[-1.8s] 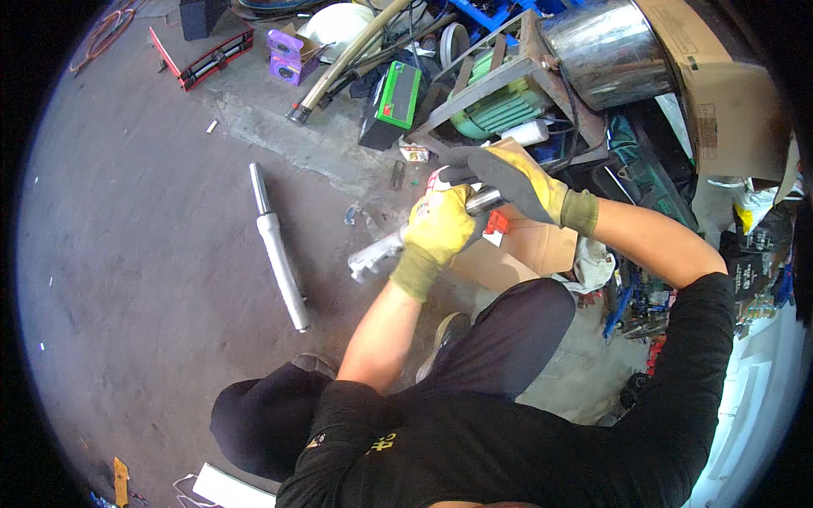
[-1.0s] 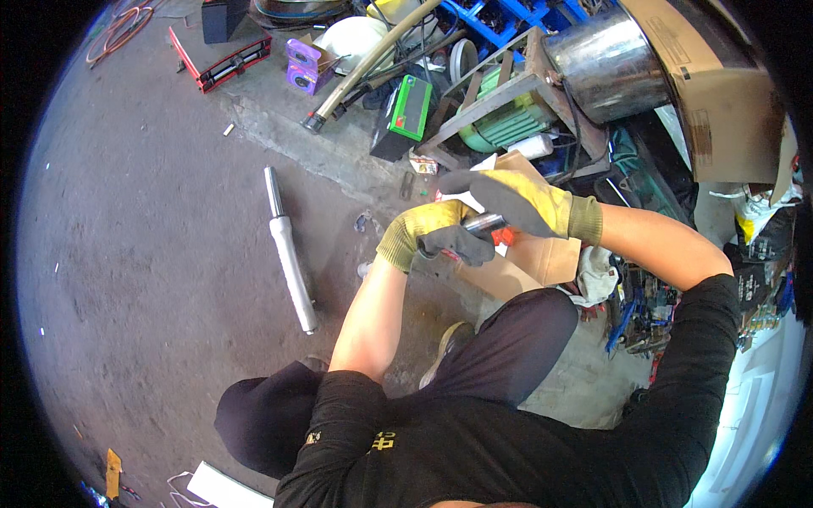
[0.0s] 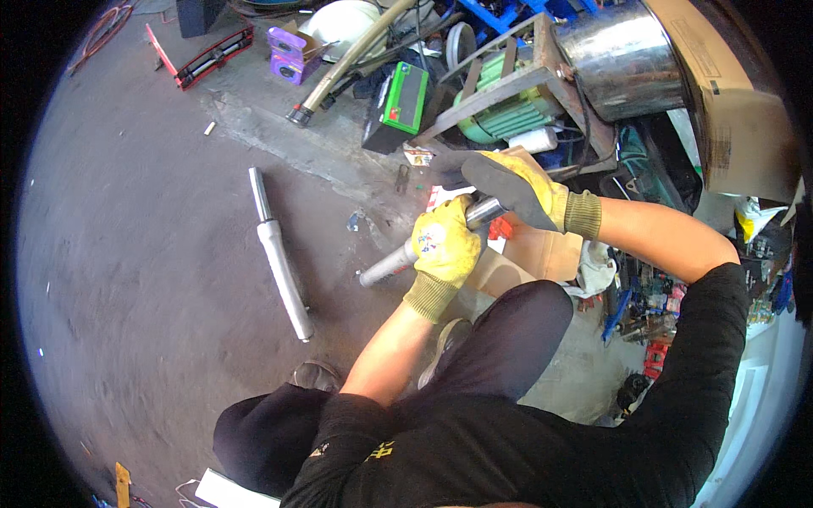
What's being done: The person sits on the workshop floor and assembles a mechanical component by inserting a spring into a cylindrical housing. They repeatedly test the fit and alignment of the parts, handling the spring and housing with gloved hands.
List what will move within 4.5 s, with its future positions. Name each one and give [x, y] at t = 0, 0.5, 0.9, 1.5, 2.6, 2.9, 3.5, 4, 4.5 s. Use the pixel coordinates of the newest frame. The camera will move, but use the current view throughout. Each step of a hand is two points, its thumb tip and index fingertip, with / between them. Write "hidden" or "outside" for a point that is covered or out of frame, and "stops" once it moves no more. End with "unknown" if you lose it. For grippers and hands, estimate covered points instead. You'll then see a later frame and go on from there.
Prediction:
silver motorcycle fork leg: [409, 253] [472, 244] [413, 266] [416, 268] [419, 282] [418, 277] [431, 280] [479, 231] [447, 223]
left hand: [481, 220]/[473, 201] [479, 271]/[484, 253] [495, 252]/[492, 222] [498, 255]/[500, 235] [480, 292]/[499, 264] [502, 255]/[500, 234] [507, 252]/[505, 231] [493, 242]/[490, 235] [461, 209]/[451, 197]
right hand: [471, 178]/[444, 169] [477, 210]/[453, 200] [491, 197]/[467, 193] [490, 205]/[464, 194] [464, 246]/[435, 220] [481, 222]/[456, 208] [504, 211]/[475, 201] [511, 226]/[467, 194] [450, 184]/[429, 166]

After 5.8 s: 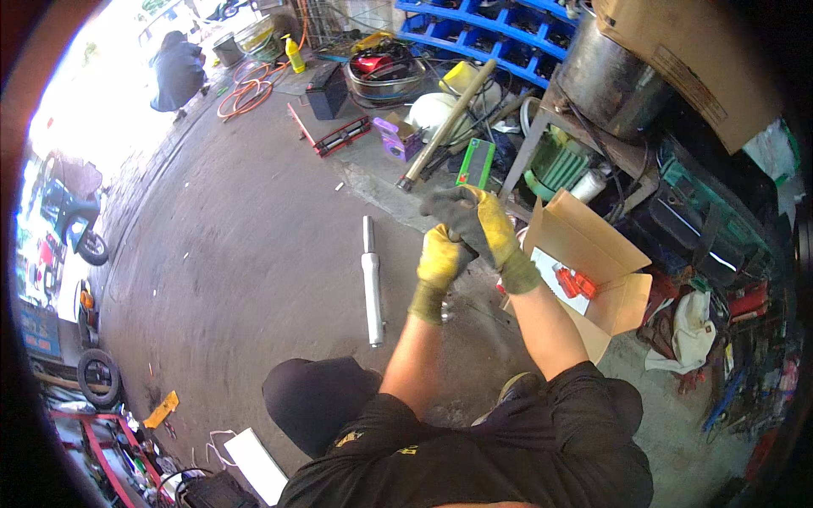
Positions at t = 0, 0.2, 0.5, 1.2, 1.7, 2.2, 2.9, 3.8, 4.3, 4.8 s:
silver motorcycle fork leg: [451, 241] [433, 295] [458, 235] [432, 293] [439, 287] [436, 288] hidden hidden hidden hidden
left hand: [467, 237]/[466, 226] [462, 249]/[462, 232] [468, 234]/[467, 229] [473, 270]/[476, 244] [481, 261]/[488, 249] [477, 263]/[483, 241] [471, 231]/[466, 218] [471, 257]/[472, 229] [468, 261]/[474, 240] [468, 263]/[470, 235]
right hand: [441, 209]/[435, 203] [445, 240]/[438, 239] [457, 200]/[442, 195] [450, 248]/[438, 238] [458, 252]/[436, 236] [452, 238]/[439, 229] [430, 199]/[424, 195] [442, 242]/[435, 239] [442, 238]/[434, 231] [436, 240]/[425, 236]

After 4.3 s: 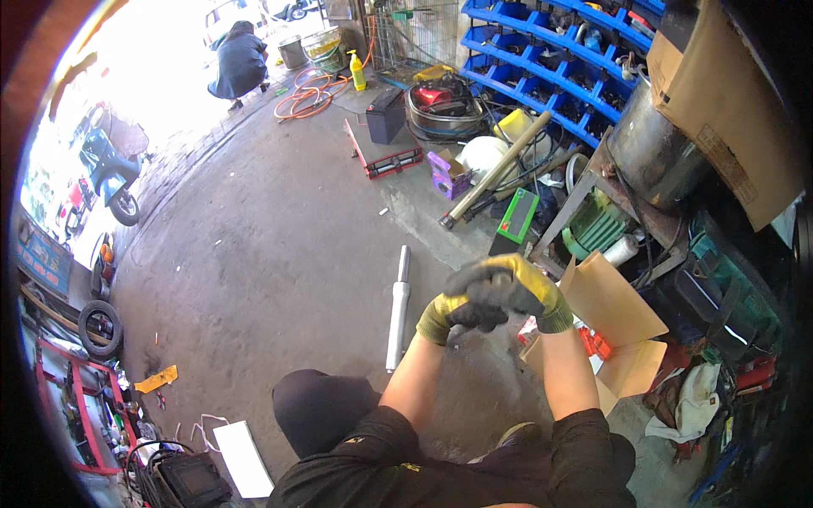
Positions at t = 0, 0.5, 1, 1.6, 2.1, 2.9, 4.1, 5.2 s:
silver motorcycle fork leg: hidden hidden [484, 262] [475, 276] [472, 319] [483, 341] stops
silver motorcycle fork leg: [399, 309] [399, 309] [399, 309] [399, 309] [399, 309] [399, 298] [495, 304] [485, 273]
long dark coil spring: hidden hidden hidden [566, 330] [566, 330] hidden [561, 327] [582, 346]
left hand: [498, 308]/[507, 288] [498, 309]/[505, 282] [493, 274]/[492, 272] [487, 279]/[475, 282] [473, 298]/[473, 304] [399, 283]/[384, 276] [482, 270]/[479, 266] [497, 269]/[494, 261]
right hand: [479, 282]/[473, 273] [475, 283]/[464, 277] [547, 215]/[489, 210] [581, 275]/[573, 279] [546, 347]/[551, 339] [525, 339]/[531, 342] [538, 352]/[542, 350] [563, 295]/[557, 308]

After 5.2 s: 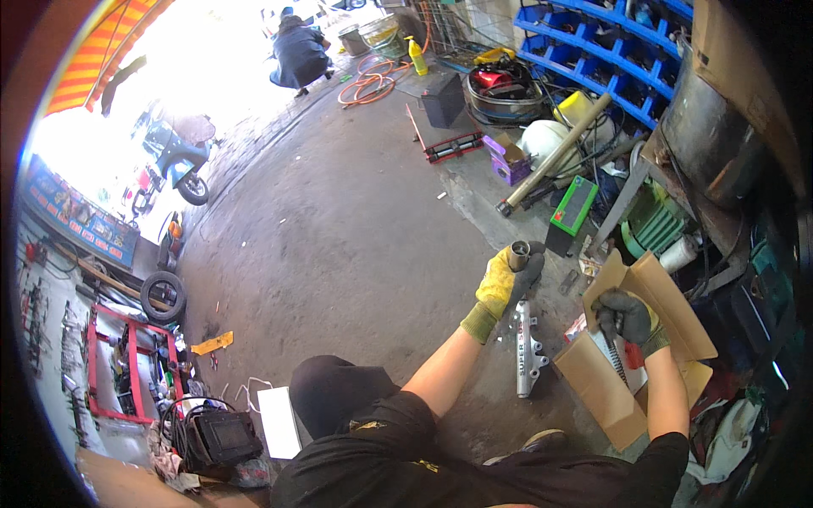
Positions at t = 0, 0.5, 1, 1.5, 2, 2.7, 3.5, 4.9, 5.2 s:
silver motorcycle fork leg: [518, 263] [518, 262] [532, 263] [526, 281] [534, 282] [524, 276] [509, 279] [474, 266] [495, 258]
long dark coil spring: [615, 358] [624, 347] [631, 338] [599, 222] [557, 237] [514, 249] [504, 250] hidden hidden
left hand: [540, 260]/[539, 252] [544, 259]/[543, 253] [556, 260]/[552, 258] [563, 278]/[557, 272] [565, 282]/[562, 274] [555, 279]/[554, 273] [538, 269]/[533, 274] [519, 255]/[516, 246] [523, 259]/[522, 244]
right hand: [612, 297]/[605, 310] [601, 334]/[607, 335] [633, 311]/[634, 307] [654, 173]/[632, 165] [578, 207]/[573, 200] [539, 222]/[550, 194] [502, 302]/[499, 302] [516, 316]/[507, 311] [567, 252]/[555, 251]

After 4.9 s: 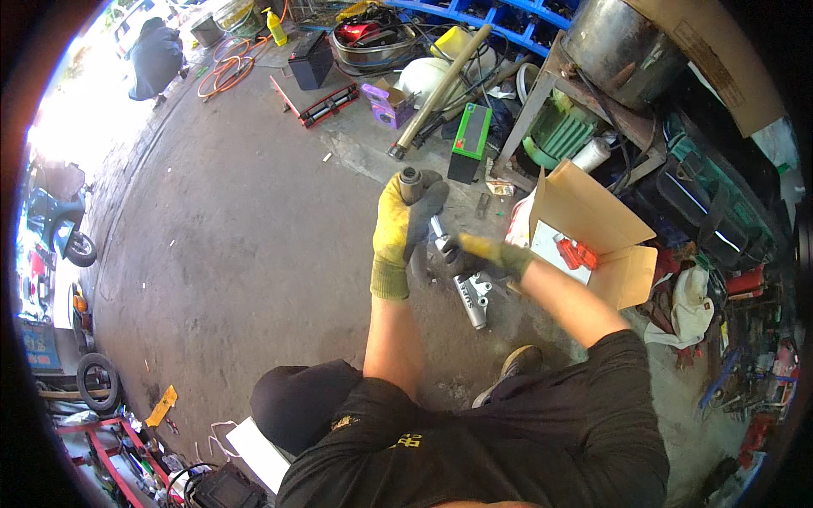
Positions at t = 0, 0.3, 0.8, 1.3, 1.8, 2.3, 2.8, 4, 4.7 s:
silver motorcycle fork leg: [414, 210] [424, 196] [398, 198] [444, 199] [451, 200] [453, 206] [456, 205] [458, 215] [452, 231]
left hand: [444, 188]/[436, 181] [446, 193]/[439, 178] [425, 191]/[420, 186] [460, 208]/[454, 202] [473, 213]/[470, 203] [481, 210]/[475, 202] [474, 207]/[476, 200] [478, 246]/[494, 220] [498, 228]/[493, 217]
right hand: [448, 253]/[436, 251] [494, 173]/[475, 177] [468, 167]/[455, 162] [481, 129]/[460, 130] [439, 145]/[455, 164] [419, 140]/[445, 169] [444, 123]/[443, 168] [446, 197]/[447, 191] [458, 198]/[455, 190]

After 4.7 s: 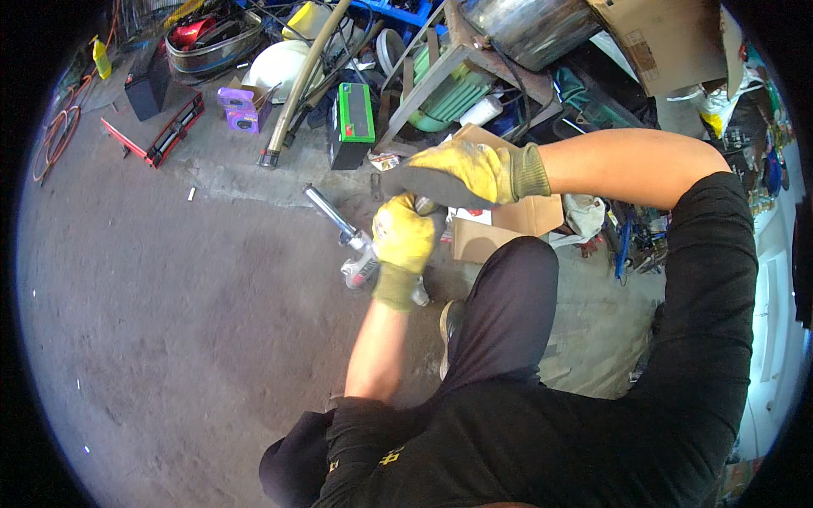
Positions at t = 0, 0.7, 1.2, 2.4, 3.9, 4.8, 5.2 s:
silver motorcycle fork leg: [400, 231] [397, 251] [394, 244] [415, 216] [420, 240] [416, 278] [399, 223]
left hand: [436, 211]/[422, 200] [461, 235]/[458, 192] [455, 218]/[445, 194] [435, 220]/[423, 199] [449, 216]/[440, 203] [455, 262]/[447, 206] [416, 205]/[412, 192]
right hand: [417, 199]/[406, 190] [446, 224]/[418, 210] [435, 203]/[411, 189] [415, 209]/[402, 192] [446, 212]/[421, 204] [444, 267]/[406, 255] [387, 161]/[370, 154]

